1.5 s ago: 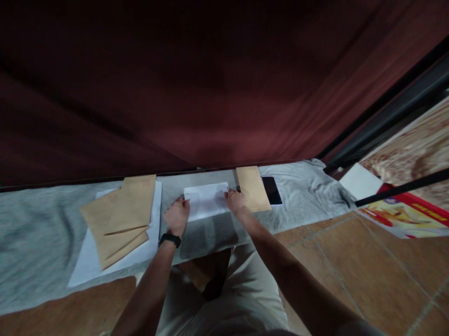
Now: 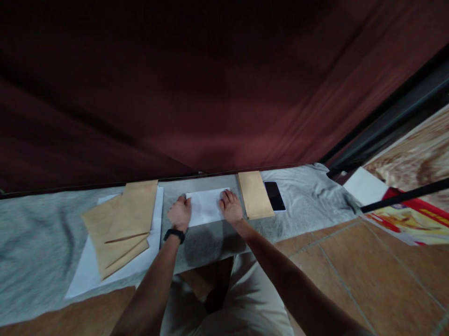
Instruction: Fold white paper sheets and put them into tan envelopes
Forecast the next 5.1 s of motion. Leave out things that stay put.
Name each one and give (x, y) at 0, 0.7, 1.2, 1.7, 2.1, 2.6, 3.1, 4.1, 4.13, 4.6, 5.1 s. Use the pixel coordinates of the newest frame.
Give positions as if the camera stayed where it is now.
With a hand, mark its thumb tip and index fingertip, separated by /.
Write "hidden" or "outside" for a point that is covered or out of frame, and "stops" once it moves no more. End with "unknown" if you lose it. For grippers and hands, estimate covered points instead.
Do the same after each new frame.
left hand: (189, 200)/(185, 203) (189, 200)/(184, 202) (214, 207)/(211, 197) (211, 212)/(210, 198) (208, 211)/(209, 197) (201, 208)/(197, 196) (191, 210)/(184, 198) (208, 220)/(208, 206) (208, 220)/(207, 206) (198, 223)/(193, 209) (209, 216)/(209, 203)
right hand: (221, 201)/(222, 193) (222, 203)/(224, 193) (221, 204)/(224, 193) (205, 201)/(204, 194) (207, 202)/(206, 194) (215, 204)/(215, 195) (221, 205)/(221, 195) (210, 218)/(210, 204) (210, 218)/(211, 204) (220, 216)/(222, 203) (212, 214)/(211, 204)

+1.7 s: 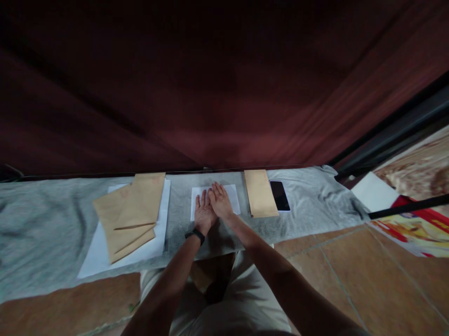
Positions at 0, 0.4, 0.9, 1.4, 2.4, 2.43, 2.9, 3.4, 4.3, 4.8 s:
left hand: (215, 207)/(215, 194) (213, 206)/(214, 193) (206, 202)/(203, 191) (197, 203)/(191, 192) (213, 214)/(213, 201) (213, 214)/(212, 201) (203, 217)/(199, 203) (214, 210)/(214, 198) (202, 211)/(196, 198) (206, 208)/(201, 198)
right hand: (211, 195)/(209, 189) (213, 197)/(212, 190) (221, 200)/(221, 190) (226, 201)/(227, 191) (215, 213)/(216, 200) (215, 213)/(216, 200) (225, 212)/(227, 199) (217, 209)/(216, 199) (236, 203)/(238, 195) (234, 198)/(232, 202)

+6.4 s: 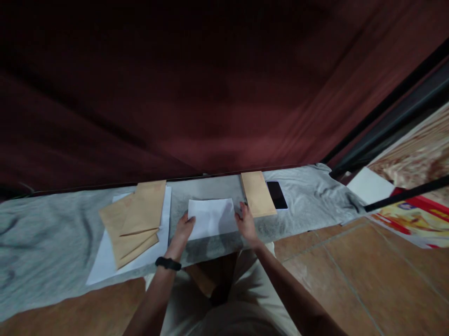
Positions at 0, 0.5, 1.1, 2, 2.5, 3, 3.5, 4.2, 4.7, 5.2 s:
right hand: (233, 213)/(235, 204) (204, 225)/(206, 212) (208, 225)/(206, 211) (230, 218)/(229, 206) (214, 220)/(212, 209) (218, 221)/(218, 208) (228, 221)/(229, 208) (222, 237)/(219, 223) (234, 236)/(235, 221) (235, 236)/(236, 221)

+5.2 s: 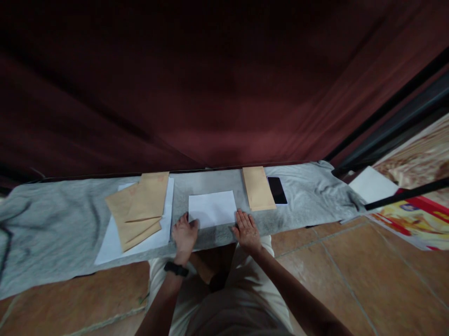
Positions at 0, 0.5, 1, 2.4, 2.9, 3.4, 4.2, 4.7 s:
white paper sheet: (213, 209) (214, 204) (226, 216) (221, 209) stops
left hand: (195, 221)/(188, 215) (197, 213)/(196, 215) (209, 234)/(219, 230) (205, 218)/(205, 219) (205, 214)/(206, 218) (206, 213)/(204, 216) (211, 212)/(213, 202) (215, 213)/(210, 201)
right hand: (234, 227)/(236, 213) (237, 223)/(238, 208) (238, 218)/(240, 201) (236, 216)/(234, 218) (236, 213)/(235, 214) (236, 212)/(236, 206) (217, 218)/(216, 207) (223, 217)/(224, 205)

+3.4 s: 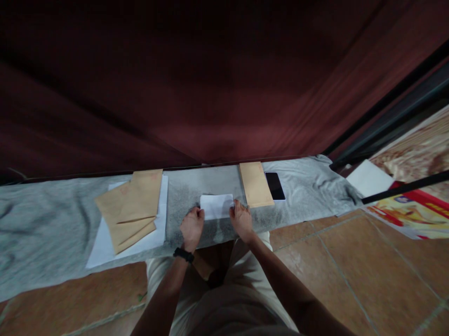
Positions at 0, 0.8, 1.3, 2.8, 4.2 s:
left hand: (202, 211)/(200, 214) (207, 210)/(209, 200) (211, 211)/(206, 199) (200, 217)/(198, 209) (204, 213)/(203, 210)
right hand: (233, 209)/(233, 203) (214, 216)/(212, 205) (220, 215)/(221, 202) (229, 214)/(229, 202) (228, 212)/(226, 208)

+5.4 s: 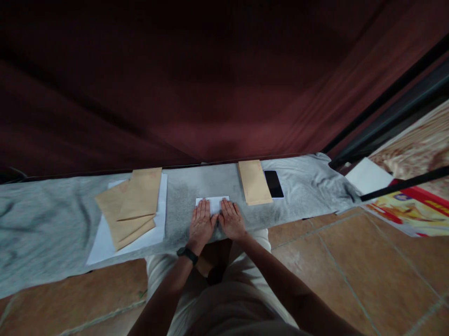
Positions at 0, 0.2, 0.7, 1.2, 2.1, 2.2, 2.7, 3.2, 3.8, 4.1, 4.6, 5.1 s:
white paper sheet: (213, 209) (213, 209) (213, 208) (212, 209) (213, 208) (213, 208) (212, 209) (213, 211) (222, 196) (219, 206) stops
left hand: (215, 216)/(208, 202) (211, 216)/(204, 202) (204, 217)/(196, 204) (229, 214)/(231, 203) (200, 216)/(196, 207) (200, 216)/(195, 208) (201, 213)/(196, 211) (200, 210)/(196, 212) (211, 210)/(210, 207) (209, 214)/(204, 207) (209, 210)/(209, 200) (213, 213)/(205, 201)
right hand: (220, 216)/(220, 202) (225, 215)/(226, 202) (224, 218)/(223, 205) (223, 226)/(221, 214) (227, 222)/(228, 209) (227, 221)/(228, 208) (225, 208)/(226, 197) (223, 225)/(225, 210) (226, 205)/(220, 204) (229, 207)/(229, 205) (228, 210)/(230, 210) (228, 209)/(229, 212)

